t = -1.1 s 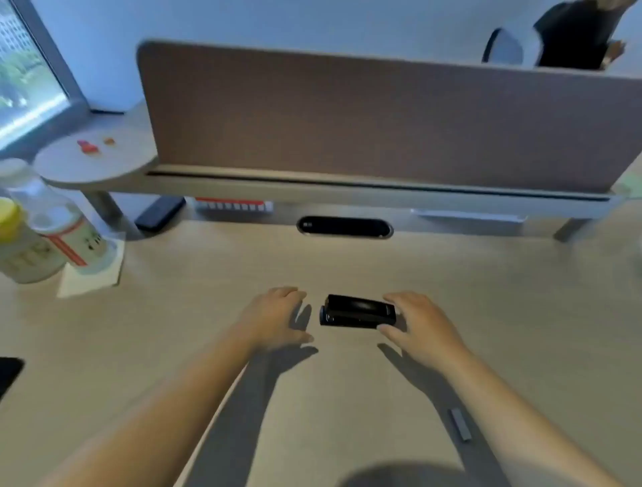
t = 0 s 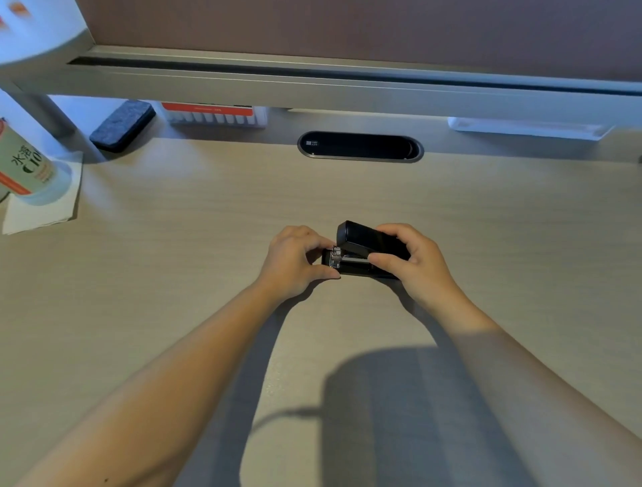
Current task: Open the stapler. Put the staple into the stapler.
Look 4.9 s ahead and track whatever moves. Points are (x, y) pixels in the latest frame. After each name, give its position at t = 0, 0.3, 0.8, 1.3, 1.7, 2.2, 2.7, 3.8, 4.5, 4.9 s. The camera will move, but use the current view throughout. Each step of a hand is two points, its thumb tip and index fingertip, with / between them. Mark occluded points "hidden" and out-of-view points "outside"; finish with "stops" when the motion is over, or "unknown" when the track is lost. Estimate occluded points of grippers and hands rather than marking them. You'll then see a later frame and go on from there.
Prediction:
black stapler: (363, 255) (375, 257) (395, 268) (399, 271) (395, 277) (410, 334) (420, 345) (401, 346) (389, 347) (382, 342)
silver strip of staples: (496, 394) (496, 394) (496, 394) (496, 394) (496, 394) (496, 394) (496, 394) (383, 332) (361, 333) (357, 329)
left hand: (338, 272)/(335, 248) (336, 272)/(335, 247) (338, 274)/(335, 248) (335, 280)/(330, 257) (336, 289)/(335, 262) (342, 344)/(343, 321) (352, 347)/(351, 328) (355, 347)/(358, 322) (353, 347)/(355, 318) (349, 345)/(349, 312)
right hand: (361, 255)/(365, 232) (391, 249)/(389, 230) (432, 260)/(449, 224) (467, 275)/(472, 254) (459, 288)/(454, 265) (478, 349)/(472, 316) (481, 388)/(536, 358) (386, 335)/(381, 316) (366, 334)/(361, 314) (360, 335)/(356, 306)

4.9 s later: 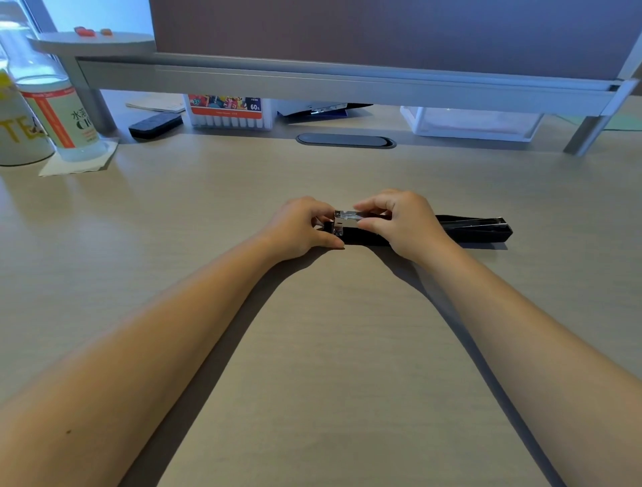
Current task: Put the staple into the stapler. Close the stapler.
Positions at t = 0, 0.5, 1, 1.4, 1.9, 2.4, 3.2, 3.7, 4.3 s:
black stapler: (375, 235) (371, 230) (400, 230) (395, 224) (373, 225) (356, 222) (336, 222) stops
left hand: (345, 239)/(344, 219) (340, 239)/(336, 223) (338, 238)/(335, 224) (329, 235)/(327, 222) (310, 229)/(309, 218) (312, 235)/(309, 220) (307, 203)/(309, 220) (308, 196)/(298, 224) (307, 194)/(301, 225)
right hand: (355, 217)/(350, 200) (362, 222)/(353, 209) (459, 238)/(469, 202) (461, 227)/(487, 186) (439, 207)/(462, 179) (367, 174)/(364, 142) (327, 195)/(322, 202) (349, 206)/(351, 209) (354, 208)/(353, 209)

